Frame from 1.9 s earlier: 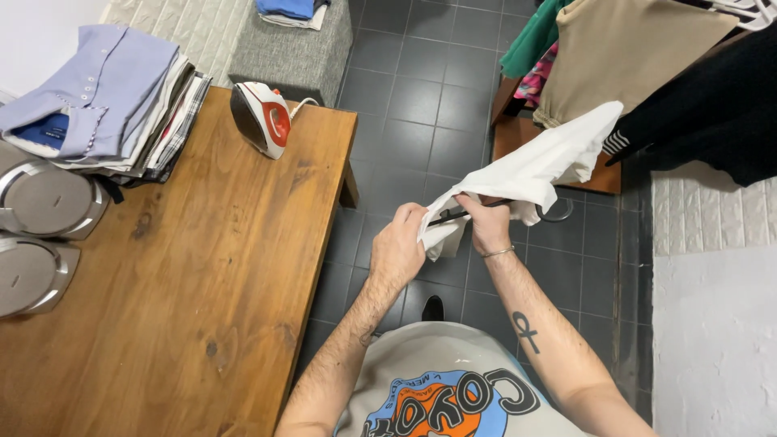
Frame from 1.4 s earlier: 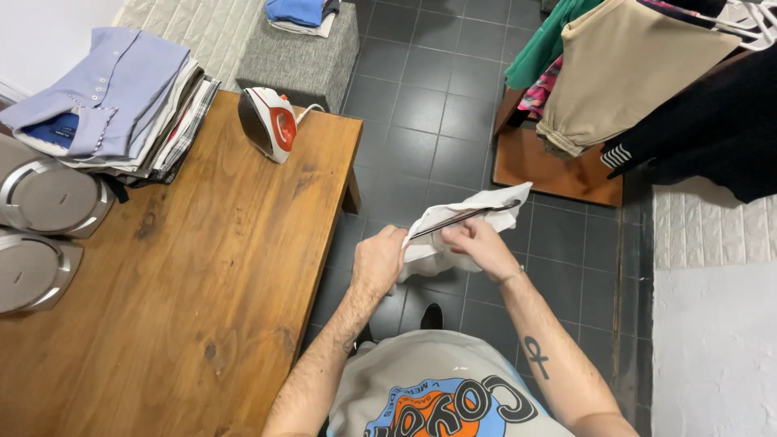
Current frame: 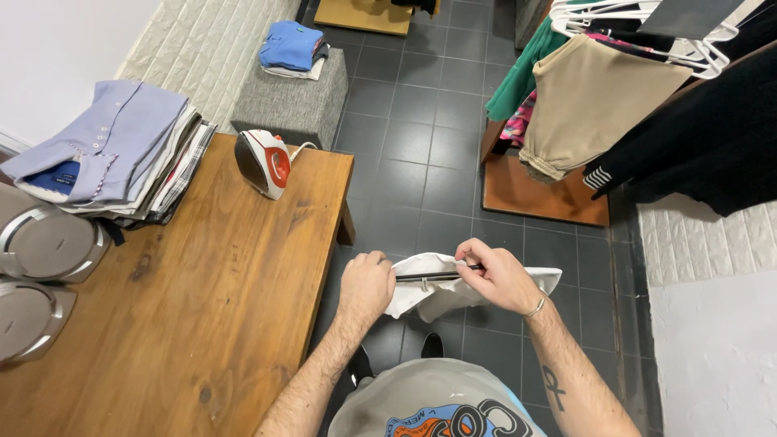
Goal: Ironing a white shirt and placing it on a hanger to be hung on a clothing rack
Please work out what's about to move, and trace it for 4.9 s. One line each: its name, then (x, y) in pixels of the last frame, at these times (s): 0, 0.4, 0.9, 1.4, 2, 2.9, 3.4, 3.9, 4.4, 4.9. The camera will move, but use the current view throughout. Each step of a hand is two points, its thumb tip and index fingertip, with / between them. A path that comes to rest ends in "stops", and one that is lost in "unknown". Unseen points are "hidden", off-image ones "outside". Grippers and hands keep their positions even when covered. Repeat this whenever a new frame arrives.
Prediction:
white button-up shirt: (439, 291) (436, 292) (439, 294) (435, 293) (445, 279) (454, 275) (437, 306) (400, 341) (379, 336) (281, 375)
black plastic hanger: (439, 276) (438, 280) (444, 277) (447, 277) (485, 254) (457, 260) (456, 289) (418, 316) (335, 323) (224, 354)
left hand: (393, 271)/(390, 268) (407, 275)/(406, 274) (434, 269)/(435, 267) (441, 264)/(440, 261) (356, 266)/(365, 256) (437, 261)/(441, 251) (369, 327)/(377, 318) (361, 352)/(358, 350) (299, 400)/(300, 398) outside
right hand: (461, 269)/(461, 260) (460, 270)/(459, 262) (449, 272)/(445, 262) (444, 263)/(438, 253) (501, 231)/(497, 219) (464, 241)/(457, 235) (466, 270)/(458, 275) (428, 299)/(420, 307) (465, 266)/(453, 239) (461, 252)/(450, 249)

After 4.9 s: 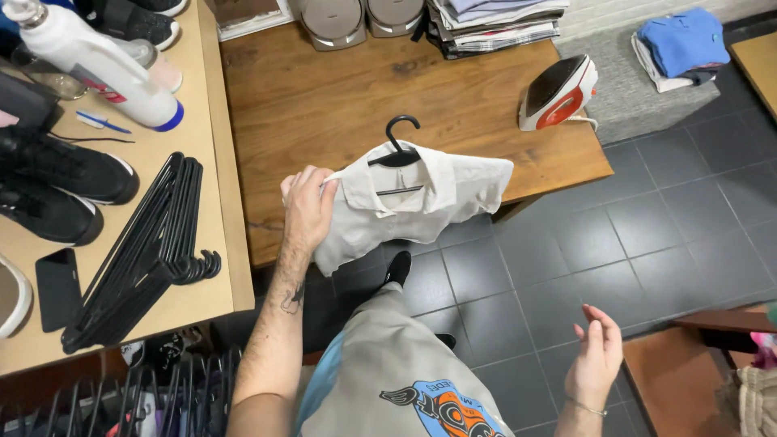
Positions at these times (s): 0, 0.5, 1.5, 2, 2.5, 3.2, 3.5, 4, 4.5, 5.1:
white button-up shirt: (407, 209) (393, 173) (388, 170) (397, 181) (398, 176) stops
black plastic hanger: (398, 157) (370, 93) (373, 115) stops
left hand: (334, 180)/(335, 181) (328, 112)/(327, 116) (367, 146)/(366, 141) (374, 158)/(378, 154) (378, 142)/(375, 149) (375, 147)/(375, 149) (377, 145)/(377, 145) (379, 148)/(379, 149) (382, 149)/(380, 148) (387, 152)/(382, 149)
right hand: (597, 324)/(592, 311) (591, 253)/(586, 246) (467, 181)/(470, 178) (407, 154)/(403, 153) (398, 151)/(394, 150) (383, 147)/(383, 147) stops

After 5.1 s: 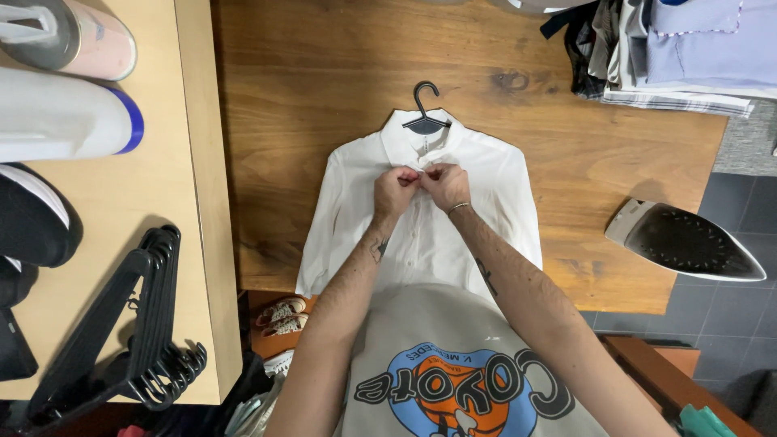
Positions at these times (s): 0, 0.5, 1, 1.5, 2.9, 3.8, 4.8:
left hand: (423, 183)/(417, 176) (422, 181)/(418, 177) (425, 183)/(420, 174) (415, 175)/(416, 171) (426, 161)/(413, 167) (403, 155)/(401, 156) (417, 174)/(417, 169)
right hand: (420, 174)/(424, 173) (418, 177)/(421, 176) (423, 174)/(425, 173) (421, 178)/(429, 175) (430, 164)/(428, 155) (427, 164)/(422, 154) (419, 173)/(419, 169)

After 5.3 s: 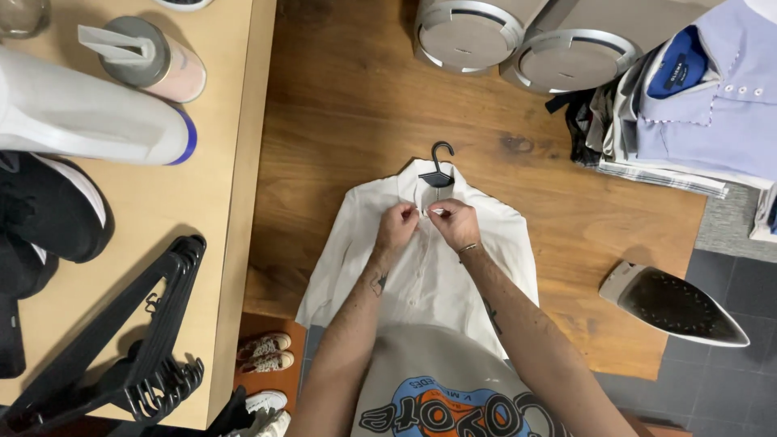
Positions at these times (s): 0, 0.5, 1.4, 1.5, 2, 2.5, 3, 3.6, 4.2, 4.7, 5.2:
left hand: (418, 211)/(419, 211) (421, 215)/(421, 210) (425, 212)/(424, 209) (428, 214)/(426, 209) (427, 211)/(428, 205) (427, 215)/(430, 202) (425, 214)/(428, 204) (425, 213)/(425, 207) (427, 215)/(428, 207) (425, 213)/(426, 205) (405, 199)/(406, 184)
right hand: (430, 213)/(429, 208) (428, 216)/(427, 212) (429, 215)/(429, 209) (428, 215)/(427, 209) (429, 208)/(430, 204) (429, 211)/(432, 202) (428, 211)/(428, 208) (428, 210)/(428, 206) (433, 210)/(442, 200) (430, 207)/(441, 197) (455, 173)/(456, 167)

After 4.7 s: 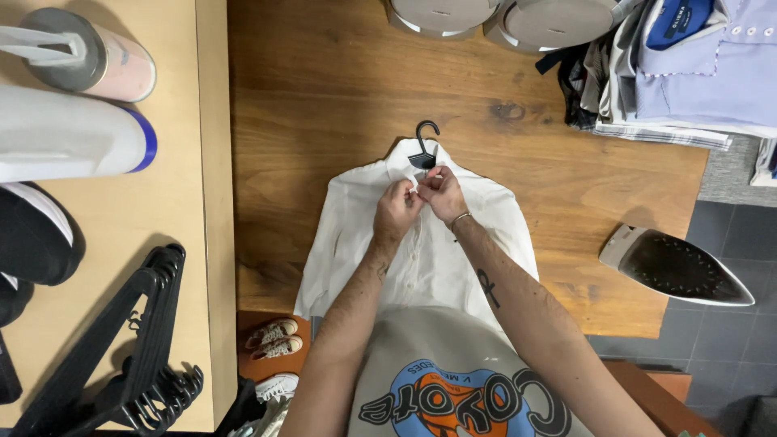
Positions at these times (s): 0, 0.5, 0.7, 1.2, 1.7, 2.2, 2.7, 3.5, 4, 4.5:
white button-up shirt: (418, 245) (417, 244) (416, 240) (422, 264) (447, 390) outside outside outside outside outside
black plastic hanger: (422, 159) (425, 159) (424, 159) (433, 201) (518, 396) outside outside outside outside outside
left hand: (413, 194)/(413, 186) (389, 183)/(388, 167) (365, 189)/(353, 157) (366, 211)/(372, 196) (525, 373)/(500, 337) outside outside outside unknown
right hand: (418, 187)/(429, 176) (440, 150)/(441, 143) (425, 134)/(427, 107) (441, 201)/(438, 192) (532, 395)/(540, 391) outside outside outside outside outside

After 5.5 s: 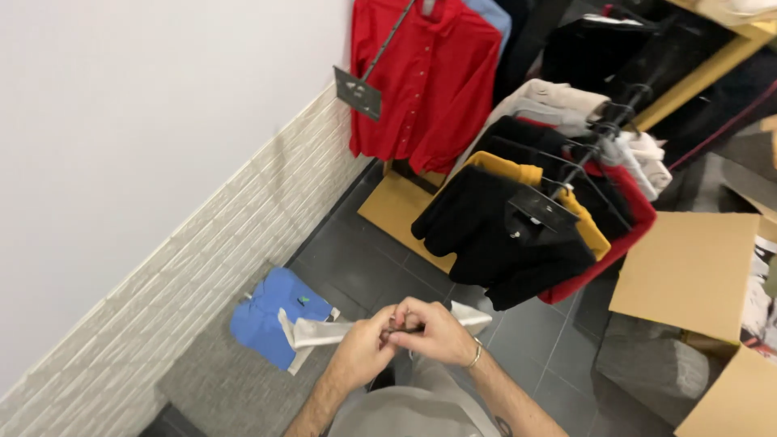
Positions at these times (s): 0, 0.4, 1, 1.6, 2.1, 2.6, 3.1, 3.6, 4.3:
white button-up shirt: (346, 331) (380, 239) (371, 164) (406, 90) (409, 26) (407, 21) (408, 26) (409, 28) outside
black plastic hanger: (395, 330) (366, 221) (370, 149) (398, 76) (414, 2) outside (418, 3) (420, 2) outside
left hand: (392, 343)/(406, 319) (362, 225)/(368, 221) (361, 163)/(368, 159) (320, 131)/(326, 125) (369, 20)/outside outside (379, 6)/outside (385, 5)/outside (351, 0)/outside
right hand: (392, 336)/(402, 328) (404, 237)/(393, 215) (406, 158)/(400, 158) (442, 87)/(438, 84) (457, 27)/(454, 23) (450, 41)/(452, 32) (458, 52)/(469, 47) (458, 46)/(468, 35) outside

